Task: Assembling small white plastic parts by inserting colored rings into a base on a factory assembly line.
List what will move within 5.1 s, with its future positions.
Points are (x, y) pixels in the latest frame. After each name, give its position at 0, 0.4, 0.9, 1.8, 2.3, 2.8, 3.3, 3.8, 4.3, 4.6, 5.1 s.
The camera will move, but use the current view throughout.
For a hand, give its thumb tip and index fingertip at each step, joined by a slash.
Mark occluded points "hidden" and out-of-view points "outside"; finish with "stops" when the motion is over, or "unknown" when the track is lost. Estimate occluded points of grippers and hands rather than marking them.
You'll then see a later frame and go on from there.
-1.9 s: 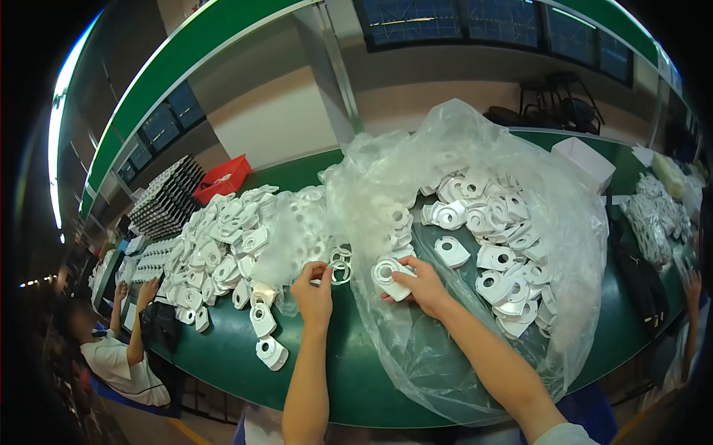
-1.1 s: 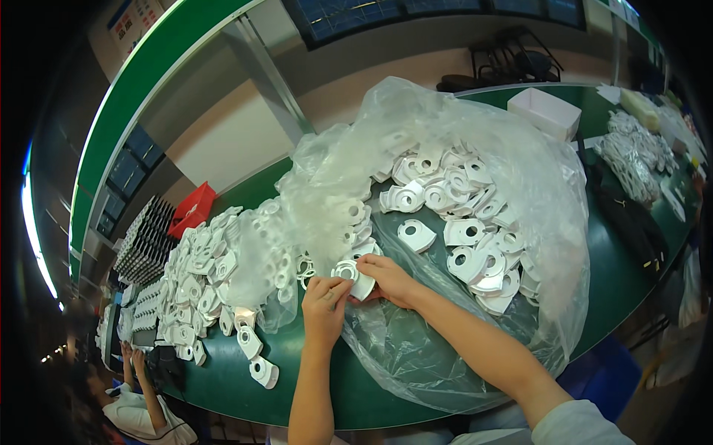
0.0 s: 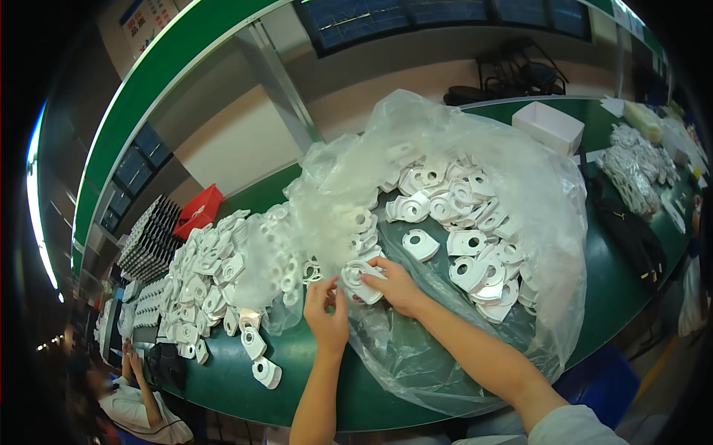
white plastic base: (363, 281) (363, 286) (363, 287) (364, 298) (299, 319) hidden hidden hidden hidden hidden hidden
white plastic base: (420, 245) (420, 245) (420, 245) (420, 245) (420, 245) (420, 245) (414, 241) (414, 232) (343, 299) (345, 299) (351, 291)
thin white split ring: (354, 275) (356, 280) (356, 282) (358, 294) hidden hidden hidden hidden hidden hidden hidden
white round washer ring: hidden hidden hidden hidden hidden hidden hidden hidden (290, 305) (266, 292) (342, 290)
left hand: (346, 293)/(344, 278) (346, 288)/(347, 281) (345, 289)/(348, 282) (353, 292)/(352, 283) (274, 317)/(274, 313) (253, 299)/(249, 292) (271, 312)/(268, 311) (283, 305)/(279, 290) (296, 303)/(286, 297) (278, 301)/(272, 298) (341, 310)/(342, 293)
right hand: (361, 278)/(359, 270) (359, 280)/(354, 277) (361, 274)/(355, 283) (364, 271)/(364, 289) (372, 263)/(362, 279) (362, 272)/(356, 285) (418, 235)/(424, 226) (414, 245)/(417, 226) (352, 310)/(342, 289) (354, 313)/(343, 283) (351, 305)/(350, 266)

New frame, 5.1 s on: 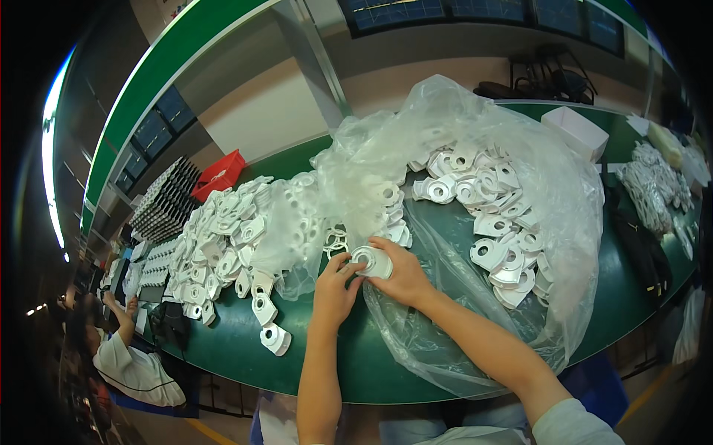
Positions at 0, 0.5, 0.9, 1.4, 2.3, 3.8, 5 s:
thin white split ring: hidden hidden (336, 256) (310, 253) (302, 265) (349, 256) (372, 262)
thin white split ring: hidden hidden (338, 243) (326, 257) (316, 274) hidden (317, 290)
left hand: (360, 281)/(363, 264) (350, 271)/(351, 257) (337, 264)/(334, 261) (294, 254)/(297, 253) (292, 257)/(291, 259) (346, 256)/(346, 253) (357, 265)/(360, 259)
right hand: (371, 277)/(375, 237) (373, 261)/(370, 257) (377, 260)/(372, 256) (378, 254)/(371, 258) (377, 256)/(367, 261) (376, 272)/(363, 262) (372, 266)/(365, 259)

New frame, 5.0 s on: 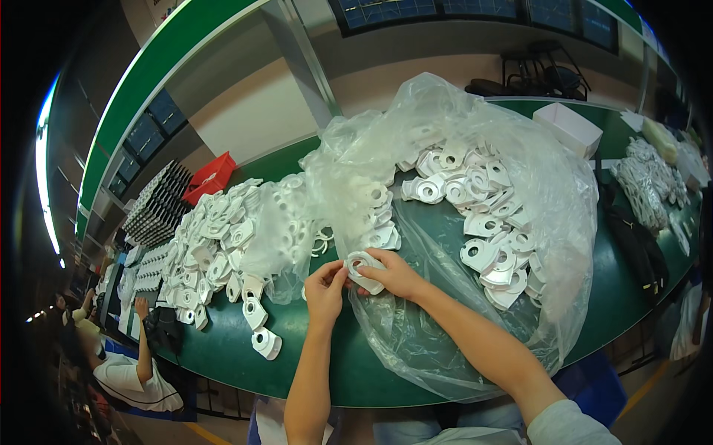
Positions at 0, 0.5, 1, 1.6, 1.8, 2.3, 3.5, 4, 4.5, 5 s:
white plastic base: (365, 273) (372, 281) (372, 282) (323, 289) hidden hidden hidden hidden hidden hidden
white plastic base: hidden hidden hidden hidden hidden hidden hidden (387, 192) (352, 273) (349, 276)
left hand: (344, 268)/(347, 262) (354, 270)/(354, 261) (357, 268)/(356, 264) (303, 280)/(304, 277) (200, 277)/(199, 275) (316, 283)/(306, 279) (280, 274)/(282, 270) (316, 239)/(295, 223) (291, 273)/(282, 266) (269, 270)/(266, 261)
right hand: (359, 269)/(352, 262) (367, 264)/(369, 276) (366, 260)/(371, 278) (376, 245)/(367, 269) (366, 252)/(359, 274) (360, 249)/(356, 263) (447, 176)/(441, 175) (402, 186)/(403, 186) (364, 264)/(362, 268) (359, 272)/(358, 271)

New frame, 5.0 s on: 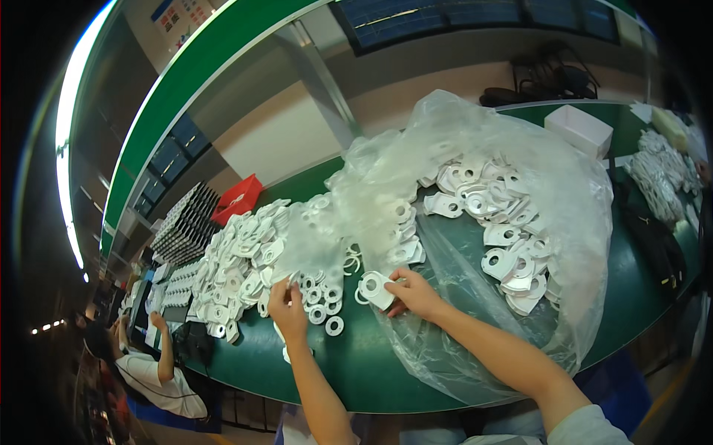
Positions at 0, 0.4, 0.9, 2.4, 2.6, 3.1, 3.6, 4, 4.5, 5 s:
white plastic base: (377, 289) (383, 279) (383, 288) (380, 285) (379, 285) (381, 282) (387, 273) (389, 265) (395, 267) (387, 280)
thin white split ring: (362, 296) (362, 296) (362, 296) (374, 275) (373, 275) (377, 274) (383, 266) (386, 260) (392, 259) (381, 273)
white round washer ring: (292, 280) (378, 272) (376, 282) hidden hidden hidden hidden hidden hidden hidden
left hand: (300, 285)/(297, 277) (360, 298)/(378, 268) (349, 299)/(378, 279) (376, 292)/(377, 285) (374, 292)/(377, 285) (378, 293)/(381, 283) (382, 298)/(390, 277) (387, 300)/(395, 271) (391, 292)/(381, 267) (370, 280)/(366, 265)
right hand: (386, 285)/(386, 284) (392, 279)/(381, 277) (392, 282)/(381, 280) (386, 282)/(378, 282) (386, 282)/(377, 282) (387, 283)/(381, 284) (396, 276)/(388, 271) (399, 271)/(394, 270) (403, 260)/(397, 266) (392, 271)/(390, 278)

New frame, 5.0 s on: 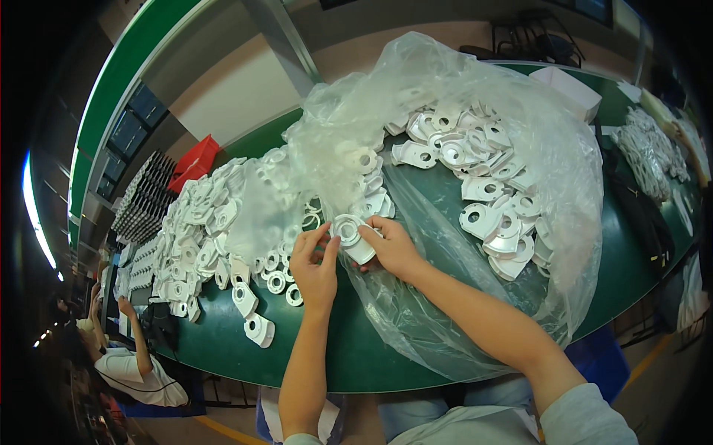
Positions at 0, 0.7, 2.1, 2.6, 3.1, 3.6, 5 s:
white plastic base: (354, 238) (351, 238) (359, 245) (355, 253) (357, 251) (354, 250) (356, 241)
thin white split ring: (348, 230) (343, 231) (353, 238) (348, 245) (351, 243) (348, 243) (350, 235)
left hand: (335, 239)/(330, 222) (329, 240)/(325, 226) (337, 243)/(337, 231) (343, 247)/(343, 234) (336, 248)/(339, 233) (336, 246)/(342, 237) (352, 252)/(349, 236)
right hand: (360, 228)/(358, 236) (351, 242)/(350, 237) (357, 231)/(355, 245) (358, 232)/(355, 242) (364, 227)/(356, 237) (361, 232)/(359, 237) (360, 248)/(353, 233)

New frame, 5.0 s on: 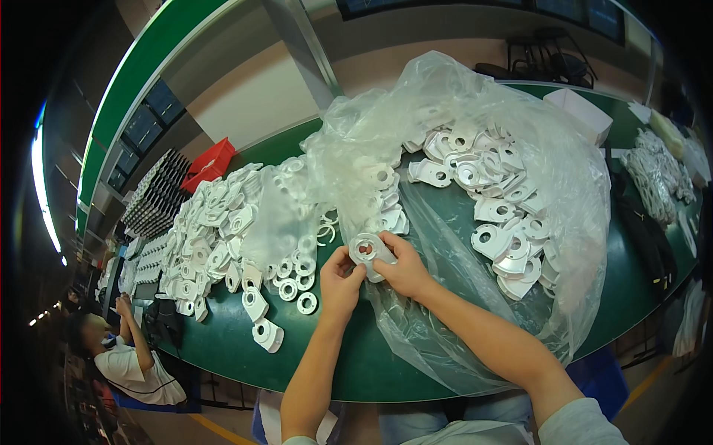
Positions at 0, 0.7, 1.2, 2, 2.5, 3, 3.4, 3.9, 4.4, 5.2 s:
white plastic base: (371, 255) (372, 254) (374, 252) (298, 293) hidden hidden hidden hidden hidden hidden
white plastic base: hidden hidden hidden hidden hidden hidden (433, 158) (356, 250) (368, 256) (366, 253)
white round washer ring: hidden hidden hidden hidden hidden hidden (315, 254) (358, 263) (367, 269) (364, 264)
left hand: (366, 265)/(364, 249) (364, 262)/(364, 247) (371, 263)/(368, 246) (282, 272)/(287, 274) (264, 257)/(262, 255) (280, 261)/(274, 251) (304, 252)/(303, 243) (348, 255)/(340, 240) (350, 263)/(346, 249) (345, 253)/(336, 246)
right hand: (374, 261)/(368, 246) (379, 257)/(369, 245) (377, 258)/(368, 243) (382, 241)/(373, 240) (379, 244)/(371, 247) (429, 186)/(431, 175) (443, 166)/(447, 163) (370, 256)/(365, 250) (372, 260)/(371, 255) (374, 253)/(365, 248)

